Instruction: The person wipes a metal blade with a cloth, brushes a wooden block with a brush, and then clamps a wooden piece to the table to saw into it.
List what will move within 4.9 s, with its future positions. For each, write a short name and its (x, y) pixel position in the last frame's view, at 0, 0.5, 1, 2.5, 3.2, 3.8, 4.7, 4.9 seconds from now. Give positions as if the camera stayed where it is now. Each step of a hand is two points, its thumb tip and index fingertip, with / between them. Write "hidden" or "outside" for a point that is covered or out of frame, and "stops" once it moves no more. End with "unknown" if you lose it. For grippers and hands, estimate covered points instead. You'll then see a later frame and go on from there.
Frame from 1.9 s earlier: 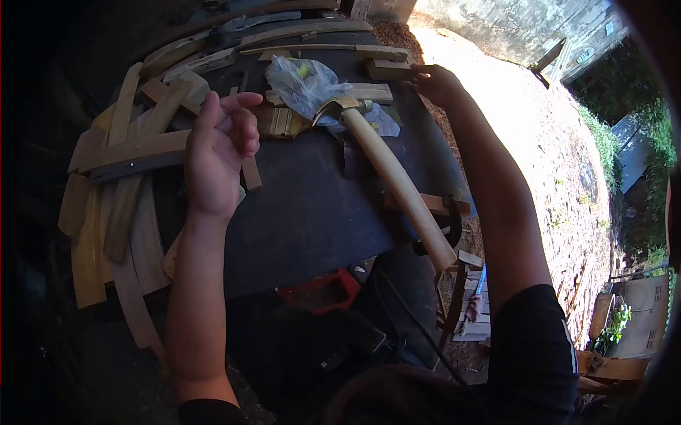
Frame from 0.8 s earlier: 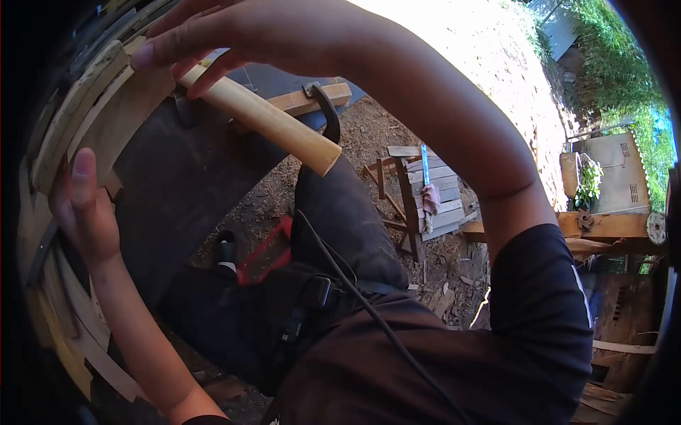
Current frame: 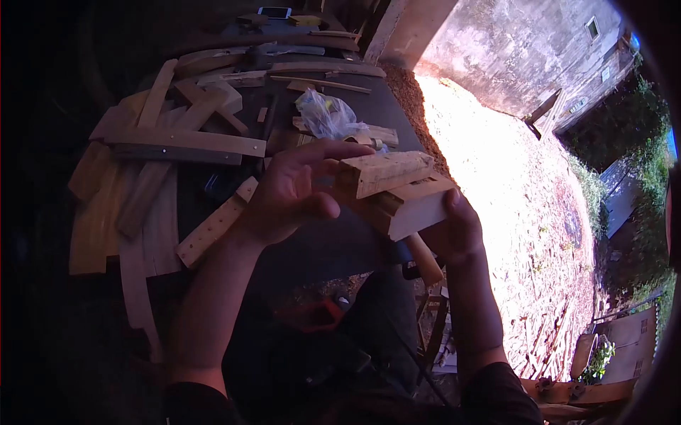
wooden block jig with top strip: (394, 191) (380, 219) (365, 206) (367, 215) (366, 216) (397, 205) (495, 344) (487, 346)
left hand: (327, 213)/(365, 144) (300, 185)/(361, 156) (297, 171)/(343, 144) (282, 163)/(323, 170) (289, 167)/(321, 164) (287, 141)/(348, 132) (277, 120)/(304, 125) (279, 121)/(303, 126)
right hand: (457, 192)/(401, 164) (444, 260)/(408, 186) (408, 265)/(401, 184) (392, 280)/(398, 192) (394, 280)/(396, 194) (438, 251)/(419, 185) (477, 351)/(486, 357) (464, 355)/(477, 359)

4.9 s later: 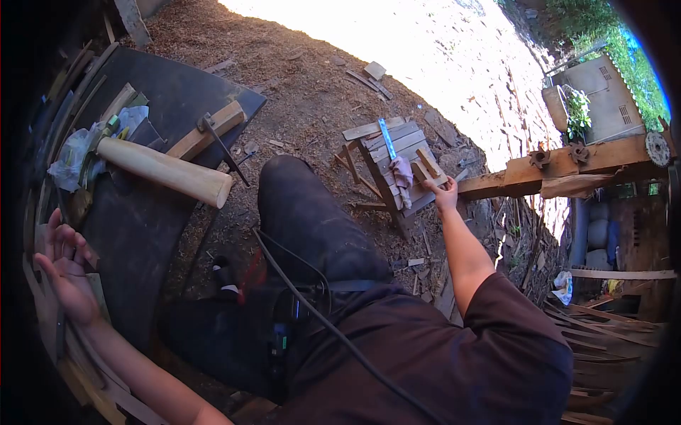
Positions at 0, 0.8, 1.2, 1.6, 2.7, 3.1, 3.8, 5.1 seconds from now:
wooden block jig with top strip: (428, 169) (395, 198) stops
metal saw blade wrapped in cloth: (400, 168) (396, 160) (386, 128) (154, 16) (64, 156) (70, 164) (64, 165) (75, 177)
left hand: (38, 253)/(56, 211) (45, 246)/(66, 212) (72, 228)/(77, 208) (68, 164)/(74, 136) (53, 177)/(48, 162) (58, 175)/(53, 162) (35, 195)/(44, 181) (37, 196)/(50, 165)
right hand: (424, 181)/(445, 174) (397, 177)/(403, 165) (385, 145)/(388, 139) (141, 64)/(136, 38) (55, 138)/(59, 132) (57, 127)/(58, 122) (53, 139)/(59, 141) (55, 152)/(60, 150)

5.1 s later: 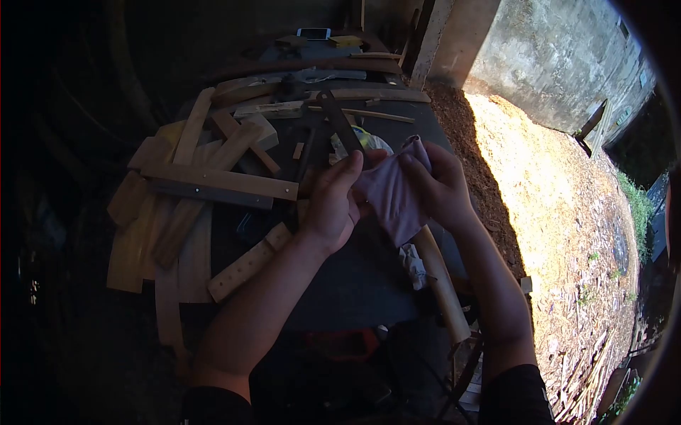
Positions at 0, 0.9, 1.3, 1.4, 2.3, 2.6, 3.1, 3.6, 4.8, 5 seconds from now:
metal saw blade wrapped in cloth: (385, 193) (376, 196) (380, 196) (380, 194) (390, 186) (383, 185) (362, 171) (389, 229) (393, 201) (396, 194)
left hand: (353, 150)/(382, 153) (338, 147)/(367, 144) (347, 150)/(373, 151) (346, 149)/(374, 152) (373, 171)/(382, 157) (371, 168)/(380, 141) (366, 159)/(367, 138) (396, 206)/(410, 183) (407, 202)/(411, 199) (404, 196)/(411, 193)
right hand: (401, 160)/(396, 157) (393, 171)/(400, 159) (403, 162)/(410, 153) (407, 158)/(413, 148) (417, 150)/(422, 149) (386, 163)/(393, 159) (394, 210)/(395, 188) (417, 245)/(406, 229) (412, 224)/(411, 216) (413, 221)/(411, 212)

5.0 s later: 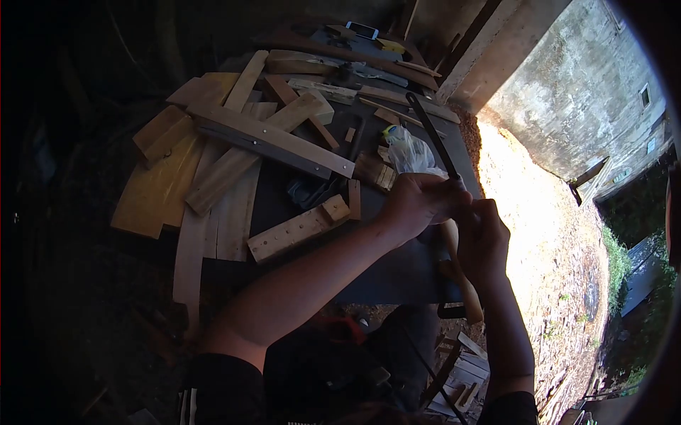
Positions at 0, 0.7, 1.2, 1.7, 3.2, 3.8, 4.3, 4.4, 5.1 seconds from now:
claw hammer with wooden handle: (455, 253) (455, 253) (455, 253) (455, 253) (455, 253) (466, 236) (517, 289) (517, 297) (520, 293)
clear plastic bag: (411, 152) (411, 152) (411, 152) (411, 152) (411, 152) (411, 152) (430, 166) (441, 141) (442, 120)
left hand: (464, 195)/(465, 194) (465, 192)/(471, 190) (468, 207)/(471, 201) (465, 206)/(466, 196) (422, 164)/(429, 171) (412, 179)/(416, 131) (444, 151)/(436, 145) (459, 123)/(448, 120) (430, 150)/(424, 136)
right hand: (462, 216)/(460, 209) (471, 211)/(470, 207) (468, 227)/(473, 211) (463, 218)/(464, 196) (479, 185)/(482, 178) (461, 241)/(465, 216) (518, 291)/(519, 270) (518, 300)/(519, 279) (520, 298)/(531, 277)

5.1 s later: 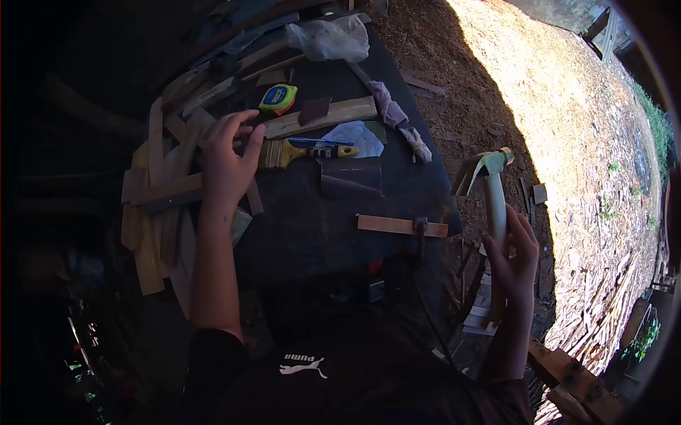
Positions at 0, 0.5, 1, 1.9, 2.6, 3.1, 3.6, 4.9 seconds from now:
claw hammer with wooden handle: (497, 223) (387, 79) (384, 92) stops
wide paintbrush with yellow handle: (293, 153) (293, 153) (294, 149) (322, 272) (371, 269) (269, 160) (287, 228) (278, 299)
small flat brown wood piece: (254, 199) (254, 199) (254, 199) (254, 199) (252, 229) (220, 242) (223, 241) (230, 241)
left hand: (262, 126)/(255, 112) (227, 233)/(209, 215) (228, 229)/(209, 211) (220, 232)/(198, 217) (240, 253)/(231, 244) (218, 263)/(202, 252) stops
right hand: (486, 239)/(503, 204) (377, 89)/(370, 68) (308, 161)/(301, 149) (326, 299)/(311, 275) (385, 320)/(386, 314) (262, 192)/(244, 188) (271, 270)/(260, 261) (266, 313)/(256, 312)

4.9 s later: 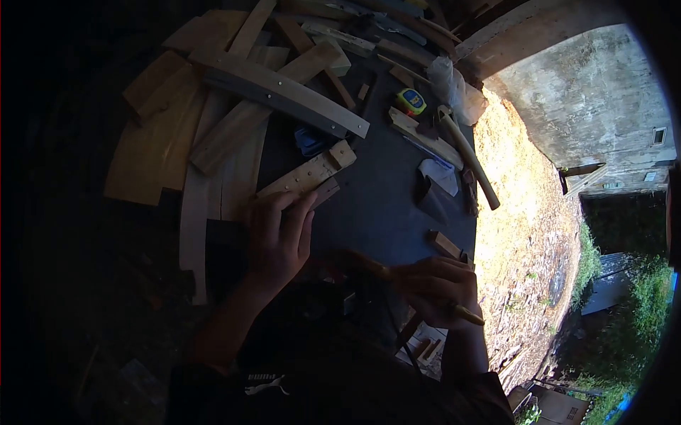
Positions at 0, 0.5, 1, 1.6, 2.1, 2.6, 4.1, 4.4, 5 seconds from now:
wide paintbrush with yellow handle: (399, 278) (378, 253) (422, 220) (457, 255) (411, 286) (430, 192) (369, 237) (424, 245) (468, 271)
small flat brown wood piece: (321, 193) (282, 187) (259, 182) (250, 175) (249, 181) (248, 189) (222, 166) (211, 166) (204, 159)
left hand: (308, 214)/(311, 193) (290, 209)/(282, 185) (295, 210)/(287, 187) (307, 210)/(299, 189) (307, 207)/(298, 186) (298, 208)/(288, 187) (238, 194)/(230, 169) stops
right hand: (402, 290)/(402, 287) (375, 247)/(368, 238) (427, 220)/(426, 209) (453, 263)/(453, 255) (411, 290)/(406, 287) (420, 205)/(421, 194) (360, 248)/(357, 237) (427, 243)/(430, 236) (474, 277)/(471, 268)

